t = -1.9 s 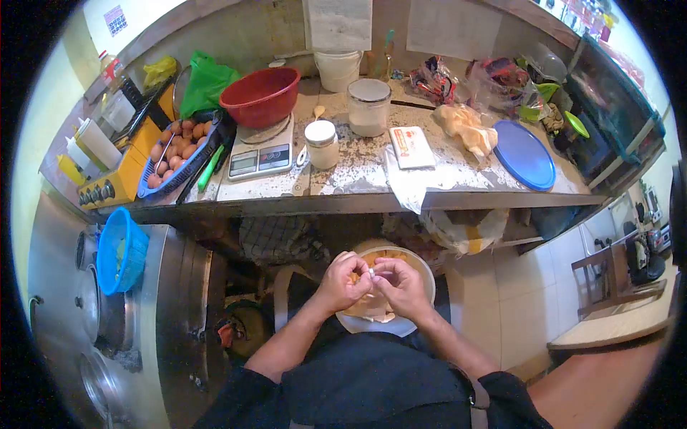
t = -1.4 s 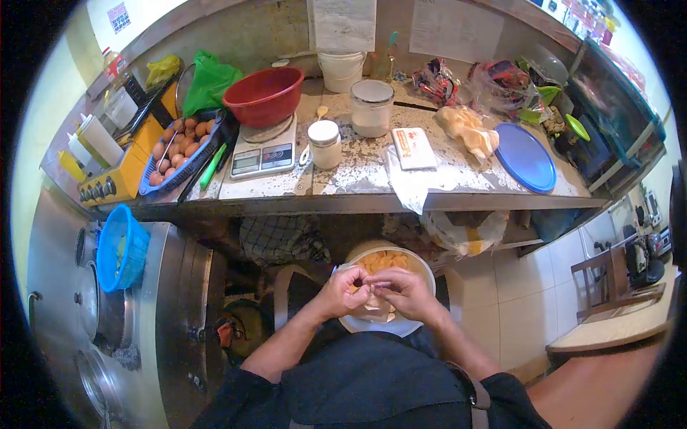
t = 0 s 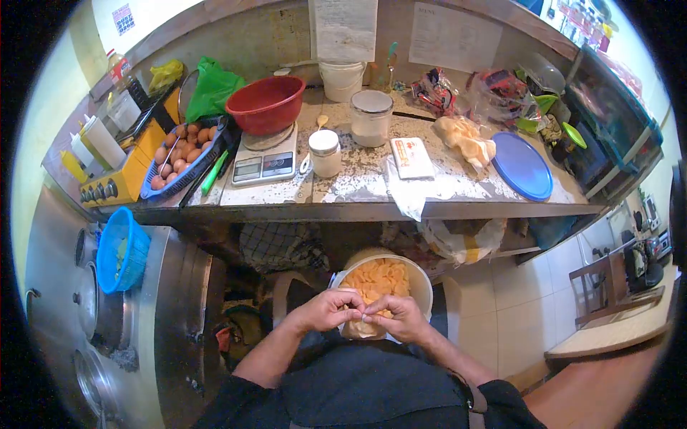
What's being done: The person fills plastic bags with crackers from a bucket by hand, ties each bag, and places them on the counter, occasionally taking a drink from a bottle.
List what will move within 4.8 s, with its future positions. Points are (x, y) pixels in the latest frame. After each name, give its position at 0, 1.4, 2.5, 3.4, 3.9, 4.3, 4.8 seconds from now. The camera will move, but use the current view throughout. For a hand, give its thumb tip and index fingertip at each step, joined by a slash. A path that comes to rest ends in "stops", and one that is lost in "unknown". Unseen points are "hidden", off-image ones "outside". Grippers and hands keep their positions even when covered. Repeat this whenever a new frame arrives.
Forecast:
clear plastic bag of crackers: (363, 328) (376, 329) (373, 321) (366, 322) (372, 310) stops
left hand: (360, 315)/(360, 313) (371, 321)/(372, 314) (365, 305)/(363, 298) (369, 295)/(367, 289) stops
right hand: (368, 319)/(370, 313) (379, 326)/(380, 321) (371, 307)/(373, 304) (370, 293)/(369, 294) (376, 281)/(373, 286) (378, 286)/(377, 294) (377, 289)/(376, 295)

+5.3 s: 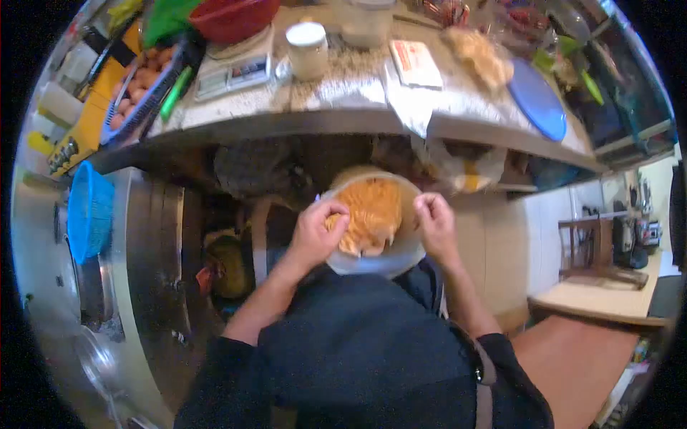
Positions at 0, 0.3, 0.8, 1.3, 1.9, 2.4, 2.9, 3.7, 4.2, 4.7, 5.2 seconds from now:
clear plastic bag of crackers: (368, 225) (377, 228) (379, 221) (373, 237) (373, 243) (379, 237) (381, 243) (466, 55) stops
left hand: (346, 218)/(344, 213) (371, 236)/(373, 219) (385, 230)/(394, 218) (382, 223)/(383, 213) (384, 225)/(382, 219) (389, 228)/(392, 220) (391, 232)/(395, 223) (320, 191)/(324, 174) (418, 115)/(423, 91) (416, 108)/(415, 92) (408, 81)/(404, 66)
right hand: (416, 205)/(416, 205) (421, 224)/(423, 216) (413, 237)/(417, 229) (392, 226)/(392, 214) (388, 221)/(394, 222) (395, 213)/(394, 223) (395, 230)/(398, 224) (492, 87)/(494, 84) (370, 211)/(367, 202) (362, 209)/(363, 206) (501, 358)/(499, 361)

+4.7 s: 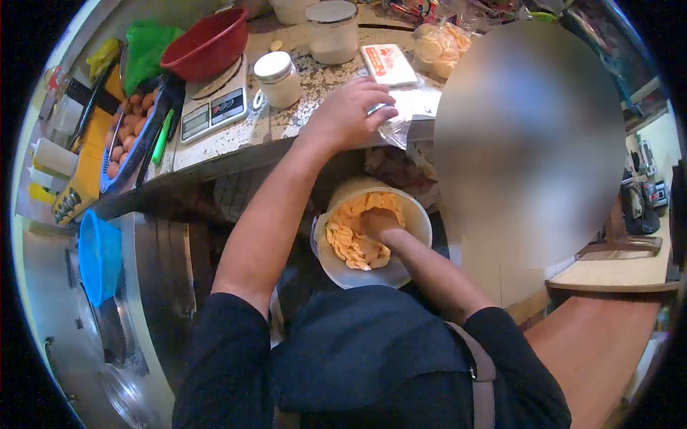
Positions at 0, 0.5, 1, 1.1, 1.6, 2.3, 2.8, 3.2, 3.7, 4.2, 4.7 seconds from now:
small clear plastic bag: (394, 127) (392, 118) (386, 119) (386, 113) (442, 176) (358, 241) (363, 250) (361, 238) (347, 256) (365, 226) (352, 251)
left hand: (393, 118)/(390, 102) (381, 91)/(376, 76) (384, 88)/(378, 72) (383, 87)/(376, 76) (379, 71)/(370, 63) (332, 230)/(349, 218) (338, 276)/(345, 250) (327, 240)/(319, 229) (354, 240)/(351, 237) (349, 227)/(344, 204) (355, 259)/(350, 232)
right hand: (362, 224)/(363, 220) (477, 382)/(475, 385) (398, 159)/(402, 126) (409, 139)/(409, 128) (480, 236)/(486, 231) (420, 229)/(432, 224) (439, 215)/(438, 212) (428, 248)/(428, 218) (376, 259)/(373, 238) (386, 218)/(393, 184) (348, 267)/(358, 247)

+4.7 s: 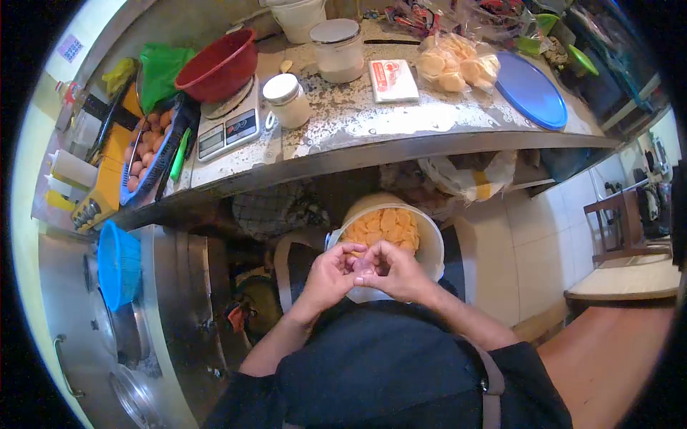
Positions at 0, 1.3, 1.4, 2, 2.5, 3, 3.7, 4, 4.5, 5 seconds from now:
small clear plastic bag: (364, 266) (365, 277) (367, 272) (375, 259) (377, 262) (372, 284) (371, 264) (374, 261) (381, 261) (378, 266)
handful of orange crackers: hidden hidden hidden hidden hidden hidden (402, 236) (397, 251) (390, 256) (383, 260)
left hand: (365, 274)/(361, 248) (366, 275)/(362, 278) (364, 262)/(362, 267) (379, 258)/(372, 251) (373, 254)/(372, 251) (375, 283)/(365, 278) (362, 260)/(361, 258) (364, 252)/(365, 250) (369, 254)/(369, 253) (367, 256)/(369, 255)
right hand: (358, 282)/(369, 262) (385, 278)/(389, 275) (393, 269)/(396, 269) (385, 265)/(385, 253) (385, 266)/(387, 255) (374, 243)/(369, 220) (396, 245)/(396, 234) (400, 258)/(391, 253) (387, 266)/(392, 251) (391, 266)/(387, 257)

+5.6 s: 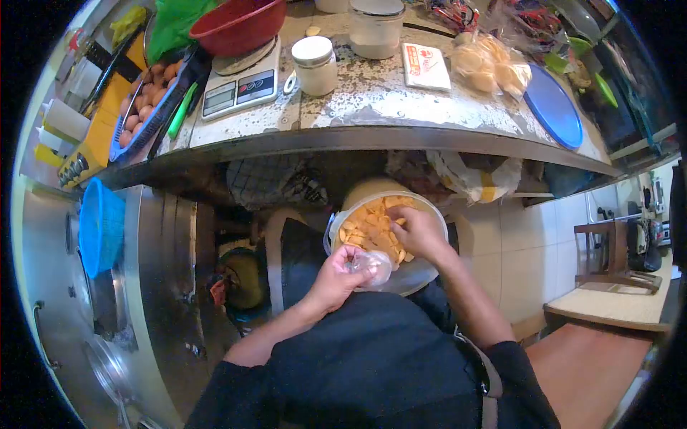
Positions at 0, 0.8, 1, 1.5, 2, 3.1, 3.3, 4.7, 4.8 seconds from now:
small clear plastic bag: (371, 268) (372, 264) (372, 263) (351, 259) (353, 265) (354, 261) (360, 260) (366, 264) (367, 256)
round orange cracker: hidden (413, 244) (478, 396) hidden hidden hidden hidden hidden hidden
round orange cracker: hidden hidden hidden hidden hidden (375, 259) (383, 257) (457, 376) (447, 410)
left hand: (371, 265)/(366, 256) (361, 258)/(360, 258) (359, 255)/(359, 254) (333, 251)/(335, 252) (335, 257)/(336, 258) (339, 258)/(338, 253) (345, 257)/(344, 251) (355, 260)/(356, 254) (355, 259)/(357, 249)
right hand: (392, 223)/(389, 211) (416, 249)/(426, 244) (497, 383)/(499, 377) (400, 235)/(397, 227) (385, 231)/(390, 229) (382, 265)/(384, 265) (390, 266)/(392, 261) (470, 376)/(463, 379) (482, 426)/(469, 424)

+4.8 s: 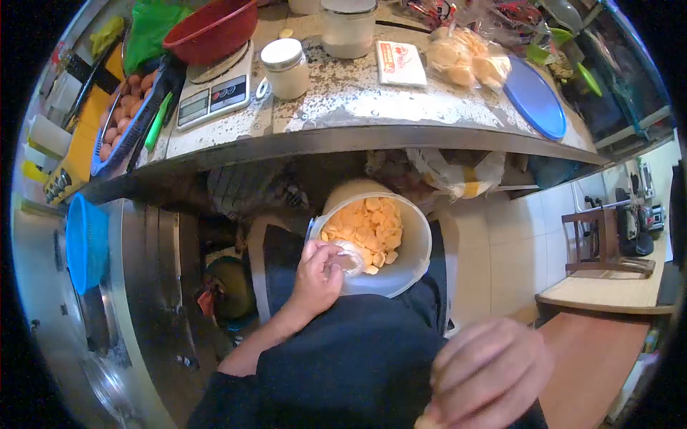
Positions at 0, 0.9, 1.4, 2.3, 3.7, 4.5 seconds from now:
small clear plastic bag: (348, 260) (335, 271) (348, 258) (353, 269) (341, 270) (338, 276)
left hand: (336, 263)/(338, 253) (328, 266)/(328, 263) (336, 257)/(338, 245) (348, 269)/(344, 251) (330, 258)/(329, 246) (328, 270)/(326, 261)
right hand: outside (358, 256)/(363, 243) (383, 246)/(384, 235) (383, 248)/(382, 238) (368, 240)/(370, 230) (382, 259)/(375, 253)

